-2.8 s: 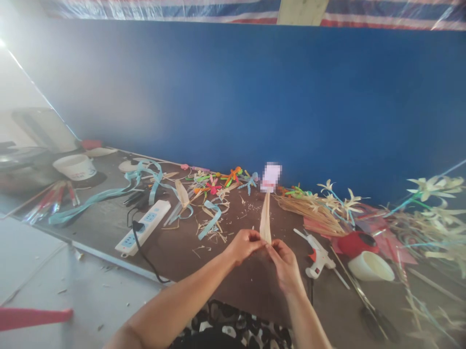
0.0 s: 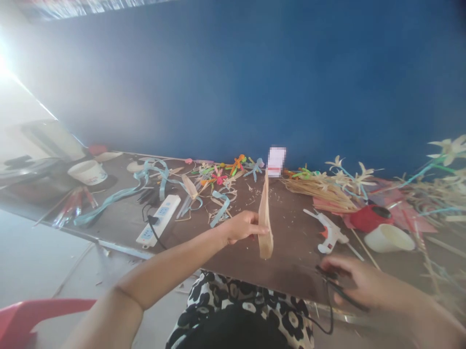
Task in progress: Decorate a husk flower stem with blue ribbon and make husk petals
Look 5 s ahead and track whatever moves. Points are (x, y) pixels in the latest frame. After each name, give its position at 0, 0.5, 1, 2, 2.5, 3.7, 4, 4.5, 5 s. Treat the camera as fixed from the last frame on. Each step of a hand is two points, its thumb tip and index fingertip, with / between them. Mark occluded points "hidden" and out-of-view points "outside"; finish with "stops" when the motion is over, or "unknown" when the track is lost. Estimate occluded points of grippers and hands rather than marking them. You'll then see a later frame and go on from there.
pale dried corn husk: (264, 217) (270, 222) (266, 224) (260, 222) (262, 221) (275, 228) (278, 231) (268, 240) (266, 243)
black-handled scissors: (326, 277) (305, 270) (301, 271) (294, 239) (288, 237) hidden hidden (297, 232) (297, 232)
left hand: (271, 232)/(271, 233) (275, 240)/(273, 240) (272, 242)/(269, 243) (265, 234)/(266, 237) (263, 234)/(265, 236) (274, 243)/(272, 253) (276, 252)/(276, 264) (276, 221)/(275, 228) (274, 226)/(273, 233)
right hand: (338, 270)/(336, 262) (308, 282)/(307, 271) (301, 281)/(307, 272) (297, 243)/(304, 243) (295, 248)/(302, 247) (282, 212)/(282, 214) (287, 207)/(289, 210) (280, 216)/(281, 218) (278, 217)/(277, 220)

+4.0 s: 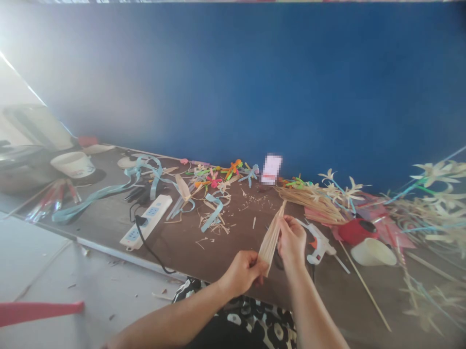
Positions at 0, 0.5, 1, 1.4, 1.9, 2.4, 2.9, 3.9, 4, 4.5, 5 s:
pale dried corn husk: (271, 240) (260, 249) (258, 252) (260, 242) (259, 226) (259, 224) (261, 216) (262, 212) (266, 213) (267, 215) (269, 215)
left hand: (268, 263)/(266, 275) (269, 230)/(268, 237) (267, 235)/(265, 242) (266, 228)/(264, 233) (263, 213)/(261, 218) (264, 210)/(261, 216) (263, 207)/(264, 212) (263, 223)/(262, 225) (264, 228)/(263, 229) (260, 230)/(259, 233) (258, 231)/(261, 235)
right hand: (281, 217)/(282, 219) (274, 225)/(274, 227) (272, 227)/(271, 229) (276, 213)/(275, 213) (279, 198)/(272, 200) (265, 203)/(262, 208) (269, 193)/(268, 200) (263, 218)/(262, 222) (265, 218)/(264, 223) (264, 228)/(263, 233) (265, 227)/(263, 230)

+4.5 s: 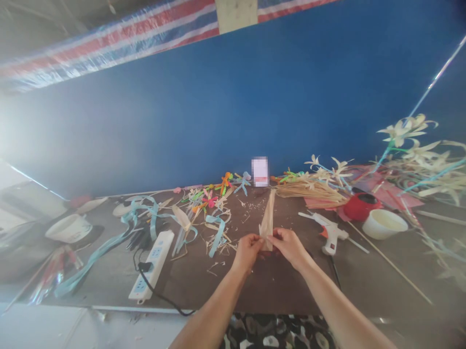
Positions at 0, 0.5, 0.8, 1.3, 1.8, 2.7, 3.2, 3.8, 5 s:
pale dried corn husk: (268, 221) (270, 220) (271, 218) (265, 220) (268, 221) (267, 225) (267, 229) (263, 227) (243, 245)
left hand: (265, 239)/(265, 242) (263, 241)/(268, 244) (266, 242)/(269, 246) (266, 243)/(265, 249) (270, 248)/(270, 249) (269, 245)/(271, 251) (271, 250)/(270, 252) (262, 242)/(262, 248) (260, 241)/(263, 244)
right hand: (269, 236)/(270, 241) (269, 235)/(269, 238) (268, 236)/(269, 240) (270, 235)/(268, 244) (269, 236)/(271, 246) (270, 238)/(269, 245) (269, 238)/(269, 244) (266, 240)/(264, 245) (277, 241)/(274, 233)

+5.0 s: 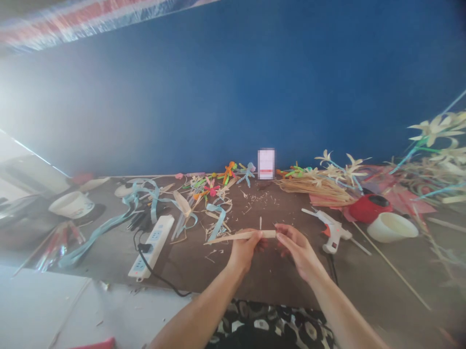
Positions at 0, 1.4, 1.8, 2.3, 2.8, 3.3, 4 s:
pale dried corn husk: (242, 236) (248, 233) (237, 238) (234, 244) (238, 249) (238, 254) (235, 257)
black-handled scissors: (289, 240) (289, 240) (289, 240) (295, 253) (284, 277) (282, 281) (282, 288)
left hand: (261, 233)/(263, 236) (256, 236)/(260, 231) (261, 236)/(261, 234) (258, 238)/(259, 236) (261, 241)/(261, 239) (262, 246)/(262, 245) (260, 251)/(260, 251)
right hand: (279, 235)/(276, 227) (281, 242)/(282, 248) (296, 240)/(295, 243) (298, 265)/(299, 264) (280, 288)/(283, 289) (276, 290)/(288, 296) (276, 296)/(289, 307)

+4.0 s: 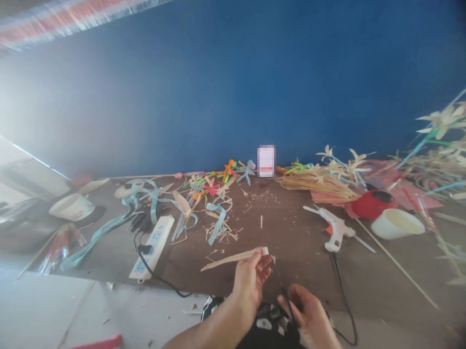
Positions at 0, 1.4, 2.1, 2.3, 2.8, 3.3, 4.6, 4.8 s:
pale dried corn husk: (236, 258) (255, 236) (257, 224) (260, 219) (258, 219) (247, 210) stops
black-handled scissors: (284, 290) (289, 250) (284, 241) (285, 240) (283, 238) (281, 270) stops
left hand: (261, 251)/(262, 251) (265, 241)/(269, 247) (259, 225)/(264, 231) (271, 238)/(270, 239) (268, 237)/(268, 239) (257, 227)/(254, 230) stops
right hand: (278, 297)/(292, 307) (280, 256)/(284, 254) (276, 245)/(282, 244) (277, 241)/(283, 242) (277, 242)/(281, 241) (282, 275)/(288, 277) (279, 276)/(292, 281) (281, 277)/(292, 282)

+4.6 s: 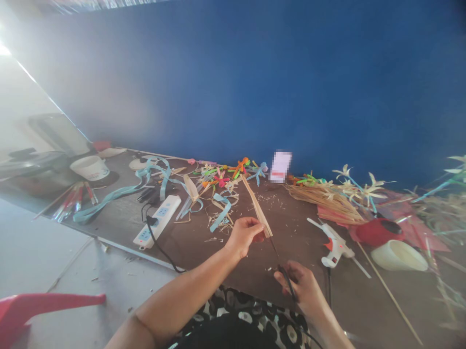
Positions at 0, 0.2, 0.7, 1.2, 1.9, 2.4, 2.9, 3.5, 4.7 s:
black-handled scissors: (281, 268) (281, 268) (293, 256) (309, 267) (309, 267) (309, 267) (309, 267) (309, 267) (296, 258)
left hand: (267, 225)/(263, 228) (265, 224)/(261, 226) (268, 229)/(266, 231) (273, 232)/(270, 236) (268, 232)/(267, 236) (265, 228)/(266, 234) (271, 233)/(272, 236) (270, 233)/(269, 234) (264, 225)/(261, 228)
right hand: (275, 272)/(286, 280) (277, 273)/(285, 281) (294, 266)/(298, 265) (274, 236)/(274, 238) (273, 243)/(267, 237) (277, 244)/(272, 244) (272, 241)/(270, 249) (271, 244)/(267, 251) (300, 274)/(302, 273)

